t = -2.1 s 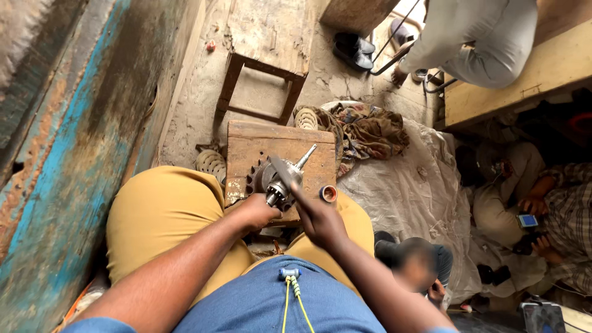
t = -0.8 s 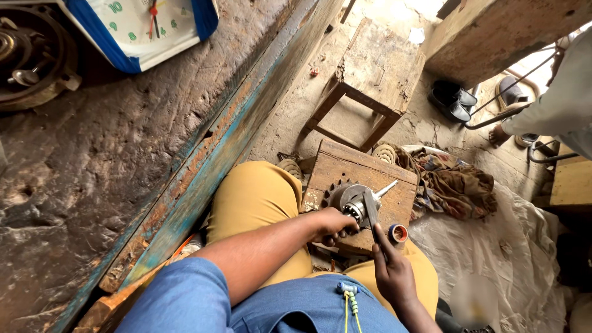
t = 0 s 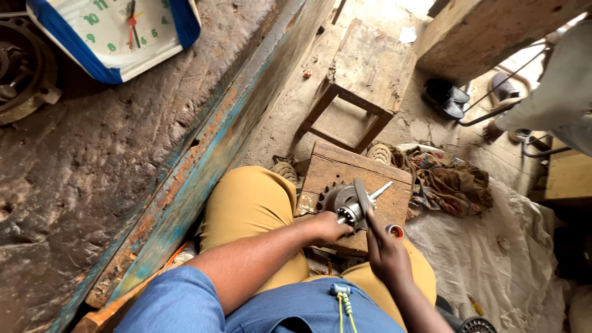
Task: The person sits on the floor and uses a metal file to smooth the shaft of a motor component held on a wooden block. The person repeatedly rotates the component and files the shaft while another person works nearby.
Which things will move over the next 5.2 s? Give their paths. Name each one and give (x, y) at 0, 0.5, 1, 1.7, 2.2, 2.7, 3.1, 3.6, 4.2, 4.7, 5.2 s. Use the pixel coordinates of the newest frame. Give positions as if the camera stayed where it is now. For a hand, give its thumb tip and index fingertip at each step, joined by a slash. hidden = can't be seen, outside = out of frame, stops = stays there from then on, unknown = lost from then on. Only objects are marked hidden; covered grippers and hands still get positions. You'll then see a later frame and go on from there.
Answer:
flat metal file: (368, 211) (383, 235) (368, 235) (370, 200) (372, 198) (373, 198) (375, 197) (368, 224) (362, 224) (361, 220) (365, 204)
left hand: (351, 231)/(337, 232) (347, 233)/(337, 233) (342, 232)/(335, 227) (340, 235)/(333, 228) (339, 229)/(333, 222) (344, 229)/(338, 221) (341, 228)/(336, 218) (350, 210)/(343, 233) (340, 211)/(335, 227) (341, 212)/(333, 229) (339, 212)/(328, 225)
right hand: (368, 234)/(368, 212) (384, 263)/(385, 241) (372, 257)/(370, 233) (369, 226)/(370, 204) (372, 227)/(374, 206) (372, 226)/(373, 206) (374, 221)/(377, 201) (370, 252)/(370, 228) (362, 240)/(363, 219) (359, 234)/(361, 212) (362, 232)/(365, 211)

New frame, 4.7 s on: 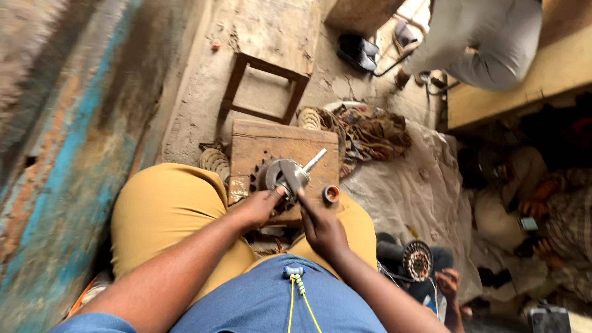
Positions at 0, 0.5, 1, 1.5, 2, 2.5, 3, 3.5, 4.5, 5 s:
flat metal file: (300, 192) (300, 175) (299, 171) (297, 189) (300, 180) (334, 180) (307, 199) (303, 167) (333, 192) (314, 170)
left hand: (282, 189)/(279, 207) (280, 189)/(274, 205) (280, 188)/(275, 207) (285, 191)/(278, 200) (282, 191)/(274, 207) (283, 193)/(266, 196) (276, 181)/(279, 205) (281, 184)/(279, 206) (280, 182)/(274, 208) (285, 178)/(277, 198)
right hand: (301, 207)/(298, 184) (304, 204)/(302, 182) (303, 201)/(300, 179) (300, 203)/(296, 179) (303, 206)/(299, 182) (331, 201)/(342, 175) (315, 217)/(311, 198) (314, 189)/(311, 165) (332, 196)/(335, 180) (308, 197)/(310, 177)

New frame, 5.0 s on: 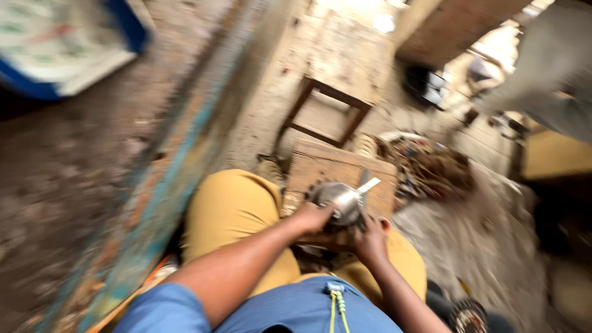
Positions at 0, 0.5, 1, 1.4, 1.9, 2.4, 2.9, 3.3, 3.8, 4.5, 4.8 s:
silver motor rotor with shaft: (344, 203) (343, 199) (354, 204) (360, 220) (367, 227) (359, 224) (352, 226) (344, 220) (355, 220) (351, 226) (354, 248)
left hand: (336, 203)/(323, 220) (342, 192)/(329, 217) (356, 215)/(333, 229) (352, 241)/(341, 230) (356, 238)/(340, 235) (349, 246)/(336, 245) (338, 237)/(341, 213) (333, 234)/(334, 202) (348, 234)/(345, 200) (352, 243)/(349, 217) (349, 268)/(356, 249)
right hand: (353, 226)/(359, 207) (342, 228)/(340, 188) (351, 227)/(343, 190) (357, 231)/(352, 205) (368, 233)/(367, 214) (355, 225)/(356, 212) (369, 242)/(370, 220) (383, 236)/(397, 233) (395, 212)/(398, 192) (377, 206)/(366, 233) (375, 217)/(365, 244)

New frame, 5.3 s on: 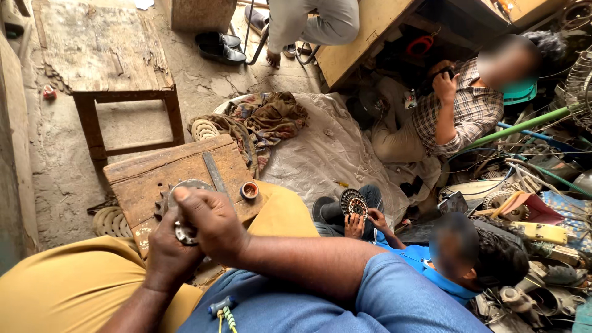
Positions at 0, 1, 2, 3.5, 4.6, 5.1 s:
silver motor rotor with shaft: (188, 230) (219, 227) (191, 209) (191, 213) (203, 202) (203, 199)
left hand: (209, 228)/(193, 214) (203, 211)/(229, 219) (183, 209)/(186, 211) (204, 228)/(172, 210) (212, 212)/(190, 192) (210, 207)/(190, 190)
right hand: (177, 196)/(185, 225) (258, 142)/(258, 178) (226, 180)/(219, 172) (251, 180)/(238, 184) (234, 229)/(224, 209) (237, 230)/(225, 205)

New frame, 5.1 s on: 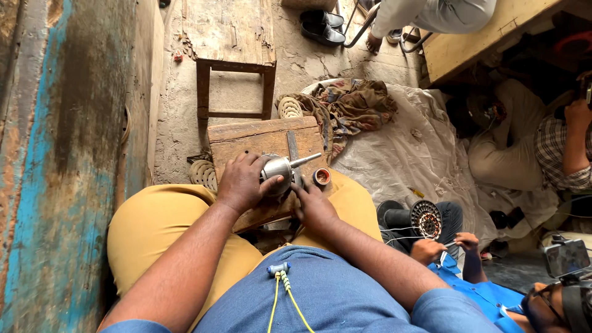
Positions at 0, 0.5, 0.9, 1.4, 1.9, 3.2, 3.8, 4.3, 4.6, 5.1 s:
flat metal file: (296, 168) (296, 168) (296, 168) (292, 169) (293, 170) (328, 185) (313, 176) (308, 175) (305, 168) (305, 169)
silver motor rotor with shaft: (277, 170) (277, 171) (275, 172) (246, 178) (239, 184) (269, 171) (273, 169) stops
left hand: (281, 179)/(267, 159) (283, 184)/(269, 159) (281, 193)/(268, 160) (249, 200)/(237, 169) (240, 206)/(228, 171) (268, 190)/(262, 158) (286, 186)/(275, 156) (287, 185)/(278, 157) (287, 183)/(277, 159) (289, 180)/(276, 163)
right hand: (296, 209)/(292, 183) (297, 201)/(298, 175) (297, 197)/(299, 170) (296, 199)/(298, 173) (297, 199)/(300, 172) (332, 204)/(324, 197) (319, 193)/(319, 176) (314, 197)/(315, 173) (306, 184)/(310, 160) (306, 188)/(310, 163)

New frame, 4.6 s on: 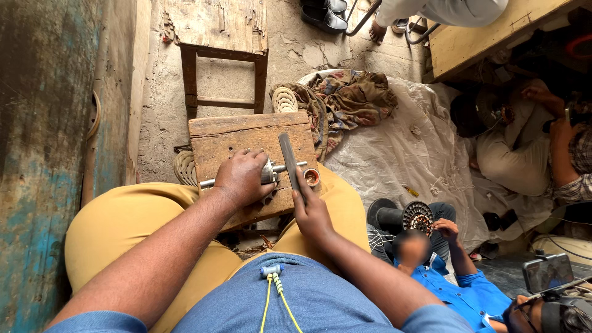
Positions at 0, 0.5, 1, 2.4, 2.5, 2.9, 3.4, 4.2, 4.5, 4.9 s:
flat metal file: (292, 170) (292, 171) (293, 174) (281, 142) (285, 152) (288, 157) (294, 178) (278, 142) (297, 186) (283, 147)
right hand: (292, 189)/(297, 162) (292, 193)/(297, 166) (295, 203)/(301, 176) (284, 165)/(287, 138) (288, 176)/(291, 148) (291, 181)/(293, 153) (298, 203)/(299, 174) (281, 165)/(283, 138) (304, 210)/(305, 182) (284, 170)/(286, 143)

